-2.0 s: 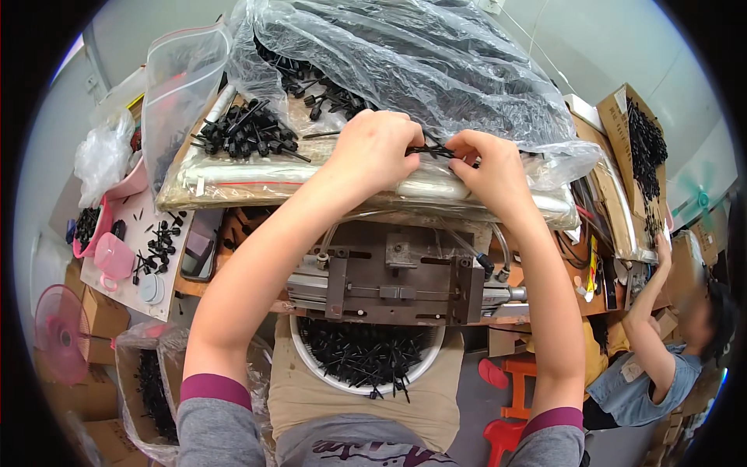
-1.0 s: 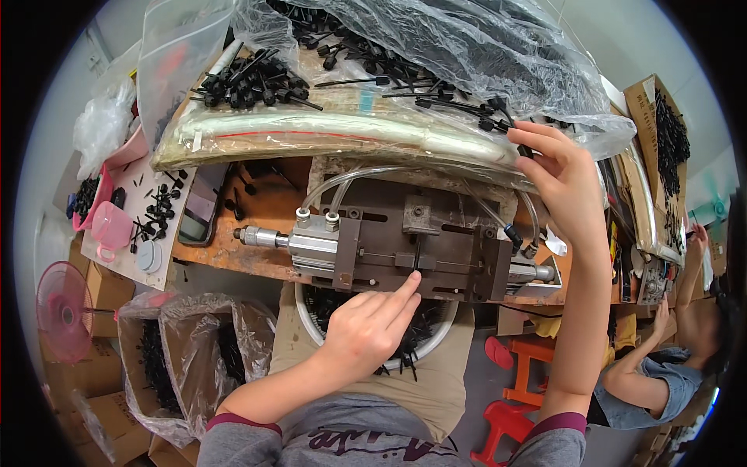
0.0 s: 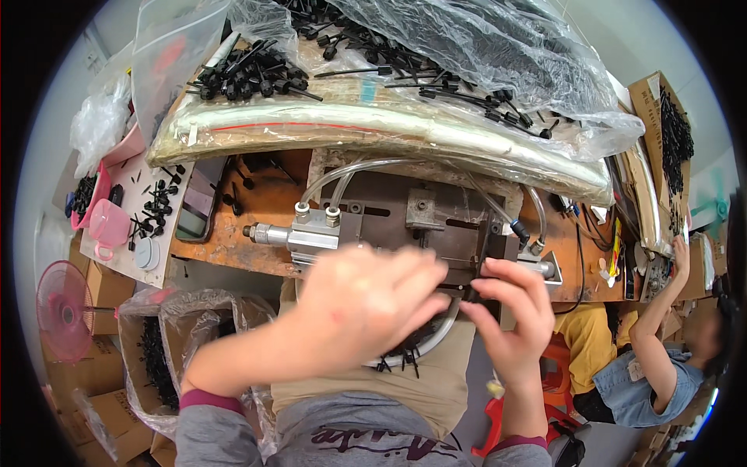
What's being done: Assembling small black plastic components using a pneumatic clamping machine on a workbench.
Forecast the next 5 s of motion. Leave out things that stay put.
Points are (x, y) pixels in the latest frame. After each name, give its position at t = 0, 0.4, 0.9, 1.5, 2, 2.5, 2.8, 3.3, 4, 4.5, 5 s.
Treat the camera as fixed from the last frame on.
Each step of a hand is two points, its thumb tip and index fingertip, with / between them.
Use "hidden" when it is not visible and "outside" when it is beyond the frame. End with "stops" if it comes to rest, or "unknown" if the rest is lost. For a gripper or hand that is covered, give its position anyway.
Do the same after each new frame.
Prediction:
black plastic stem with cap: (469, 290) (411, 280) (405, 285) (430, 254) (421, 246) (417, 244) (411, 277) hidden hidden hidden hidden
black plastic stem with cap: hidden hidden hidden (457, 96) (465, 87) (447, 157) (427, 238) (411, 276) (418, 251) (419, 245) (424, 245)
left hand: (429, 304)/(433, 274) (442, 92)/(446, 65) (434, 89)/(432, 72) (443, 102)/(430, 87) (453, 92)/(447, 77) (422, 218)/(449, 176) (411, 295)/(430, 270) (399, 329)/(409, 310) (407, 315)/(415, 298) (411, 311)/(417, 295) (413, 311)/(419, 295)
right hand: (469, 301)/(481, 282) (406, 347)/(412, 329) (397, 348)/(408, 333) (420, 316)/(428, 303) (420, 307)/(421, 298) (414, 316)/(414, 296) (401, 348)/(411, 328) (422, 353)/(433, 344) (448, 357)/(458, 355) (438, 361)/(443, 359) (540, 244)/(534, 238)

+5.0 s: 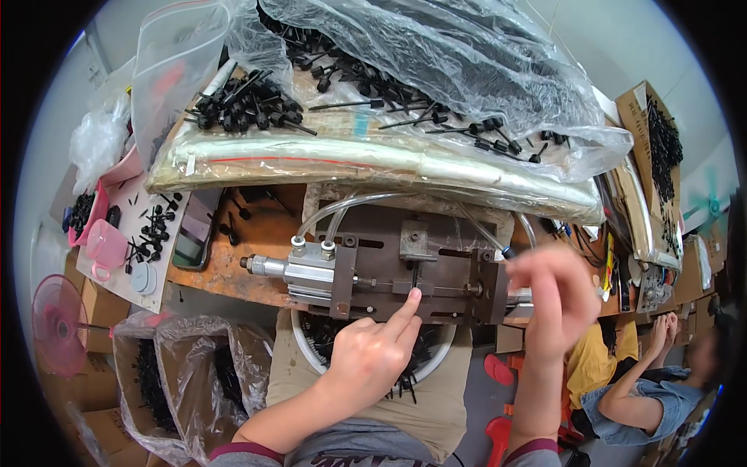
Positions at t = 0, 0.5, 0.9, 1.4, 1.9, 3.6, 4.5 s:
black plastic stem with cap: hidden (467, 133) (502, 108) (505, 255) (419, 331) (415, 276) (413, 284)
black plastic stem with cap: hidden hidden hidden (474, 287) (436, 350) (463, 333) (485, 368)
left hand: (407, 339)/(412, 324) (400, 399)/(404, 382) (401, 404)/(412, 379) (361, 361)/(371, 337) (379, 375)/(392, 360) (408, 341)/(415, 323) (406, 350)/(409, 329)
right hand: (527, 272)/(522, 265) (489, 144)/(476, 129) (499, 118)/(502, 113) (528, 243)/(514, 235) (438, 343)/(425, 330) (463, 365)/(490, 356) (491, 367)/(485, 344)

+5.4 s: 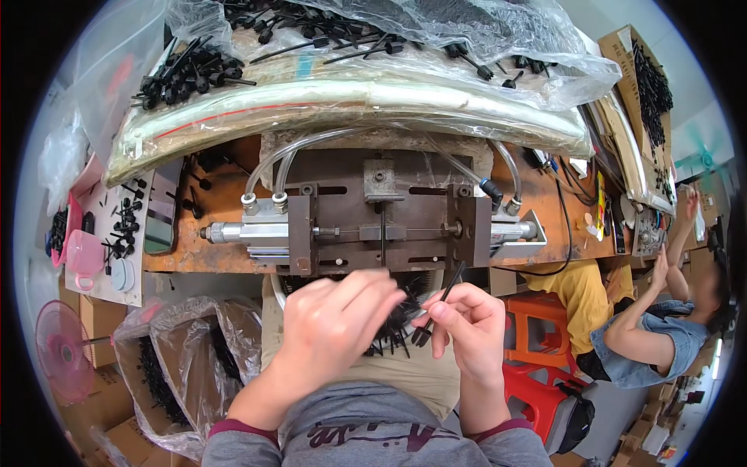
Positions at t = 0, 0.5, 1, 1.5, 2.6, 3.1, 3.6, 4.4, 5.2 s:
white plastic basket: (379, 298) (379, 298) (379, 298) (379, 298) (363, 288) (362, 290) (372, 275) (268, 258) (214, 354)
heap of black plastic stems: (399, 313) (399, 313) (399, 313) (399, 313) (399, 313) (326, 308) (356, 289) (238, 275) (208, 361)
black plastic stem with cap: (437, 309) (386, 231) (386, 220) (388, 249) hidden hidden hidden hidden hidden
left hand: (392, 306)/(387, 288) (379, 308)/(385, 283) (381, 287)/(380, 273) (315, 314)/(317, 298) (291, 298)/(275, 282) (281, 293)/(279, 287) (289, 260)/(297, 257) (188, 254)/(193, 248) (188, 411)/(190, 396)
right hand: (435, 304)/(429, 302) (429, 301)/(420, 287) (436, 326)/(430, 316) (435, 338)/(431, 321) (357, 308)/(339, 274) (384, 320)/(391, 279) (449, 249)/(447, 248) (306, 193)/(300, 192) (222, 290)/(228, 297)

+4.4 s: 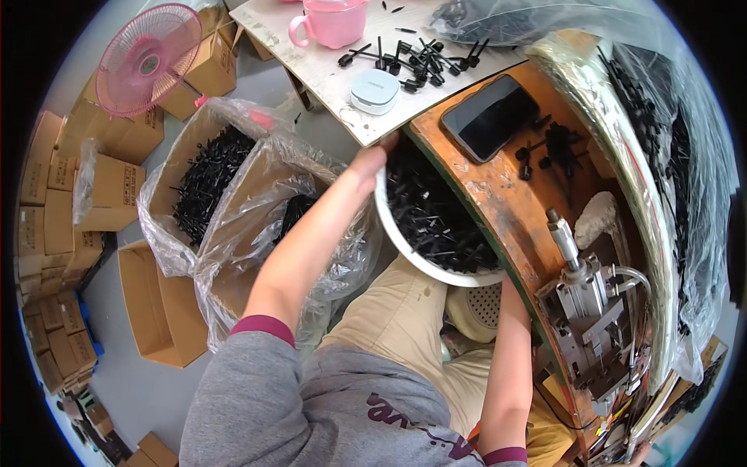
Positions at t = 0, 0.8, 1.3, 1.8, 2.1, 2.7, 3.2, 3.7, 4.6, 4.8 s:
white plastic basket: (441, 216) (303, 230) (299, 258) (336, 267) (307, 249) (210, 271) (167, 234) (417, 364) (494, 319) (487, 319)
heap of black plastic stems: (438, 216) (306, 227) (303, 245) (305, 244) (281, 229) stops
left hand: (393, 135)/(397, 135) (222, 242)/(237, 230) (249, 285)/(257, 280) (330, 288)/(318, 278) (291, 241)/(284, 257) (134, 246)/(150, 254) (63, 242)/(83, 242) (390, 403)/(341, 380) (458, 363)/(479, 336) (461, 370)/(480, 345)
right hand: (531, 224)/(520, 213) (402, 204)/(395, 211) (352, 222)/(358, 229) (340, 241)/(345, 245) (370, 249)/(369, 250) (382, 263)/(378, 264) (409, 305)/(410, 299) (482, 441)/(518, 410) (454, 352)/(463, 347) (440, 350)/(453, 336)

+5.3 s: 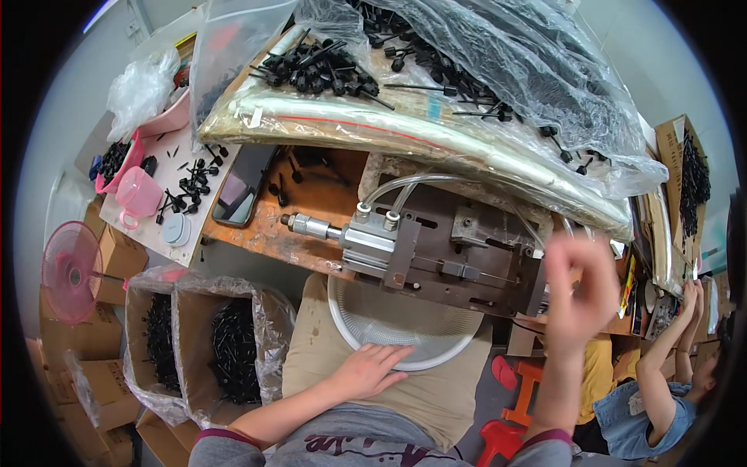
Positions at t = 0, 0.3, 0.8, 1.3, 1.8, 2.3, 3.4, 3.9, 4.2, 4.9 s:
large clear plastic bag of black parts: (508, 70) (492, 52) (488, 37) (523, 97) stops
black plastic stem with cap: hidden hidden hidden hidden (515, 126) (533, 202) (463, 261) (465, 260) (442, 296) (427, 305)
black plastic stem with cap: hidden hidden hidden hidden (533, 132) (549, 211) (537, 311) (516, 309) (469, 300) (464, 262)
left hand: (404, 376)/(411, 347) (396, 378)/(406, 352) (388, 368)/(395, 341) (387, 376)/(397, 355) (387, 376)/(398, 363) (418, 352)/(430, 311) (449, 322)/(450, 307) (451, 321)/(450, 305) (439, 335)/(435, 316) (423, 358)/(421, 330)
right hand: (547, 251)/(554, 248) (496, 81)/(515, 48) (575, 10)/outside (522, 111)/(504, 85) (533, 137)/(537, 122) (552, 227)/(551, 212) (520, 340)/(524, 330) (480, 349)/(503, 325) (455, 334)/(467, 318) (450, 321)/(457, 308)

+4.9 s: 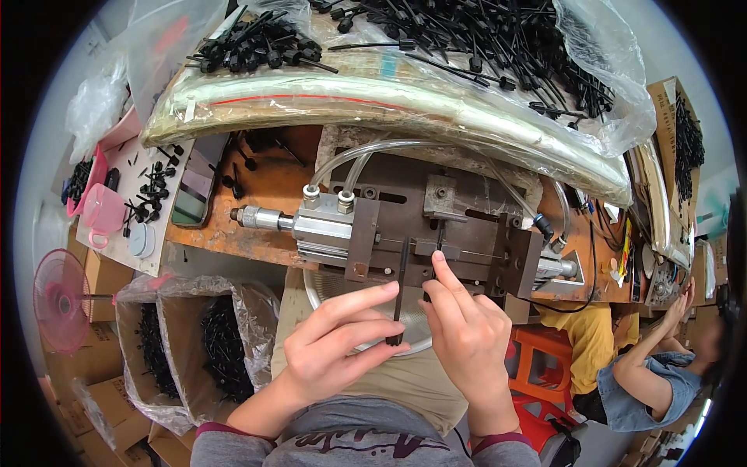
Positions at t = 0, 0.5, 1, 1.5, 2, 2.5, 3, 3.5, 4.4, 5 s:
black plastic stem with cap: (399, 294) (417, 319) (425, 335) (429, 335) (431, 332) (441, 244) (443, 232) (443, 233) hidden hidden
black plastic stem with cap: hidden hidden hidden hidden hidden (453, 67) (443, 67) (547, 94) (443, 273) (441, 236)
black plastic stem with cap: hidden hidden hidden hidden hidden hidden hidden (578, 79) (519, 304) (501, 319)
left hand: (401, 353)/(393, 325) (397, 369)/(399, 351) (402, 381)/(407, 363) (405, 382)/(410, 362) (409, 377)/(416, 358) (424, 318)/(426, 300) (426, 305)/(429, 291) (427, 308)/(429, 291) (426, 331)/(439, 307) (426, 307)/(431, 289)
right hand: (431, 306)/(437, 291) (451, 298)/(438, 285) (445, 299)/(432, 299) (449, 303)/(440, 305) (448, 300)/(438, 300) (531, 198)/(532, 191) (470, 82)/(470, 61) (554, 70)/(542, 70) (506, 300)/(510, 268) (481, 321)/(483, 318)

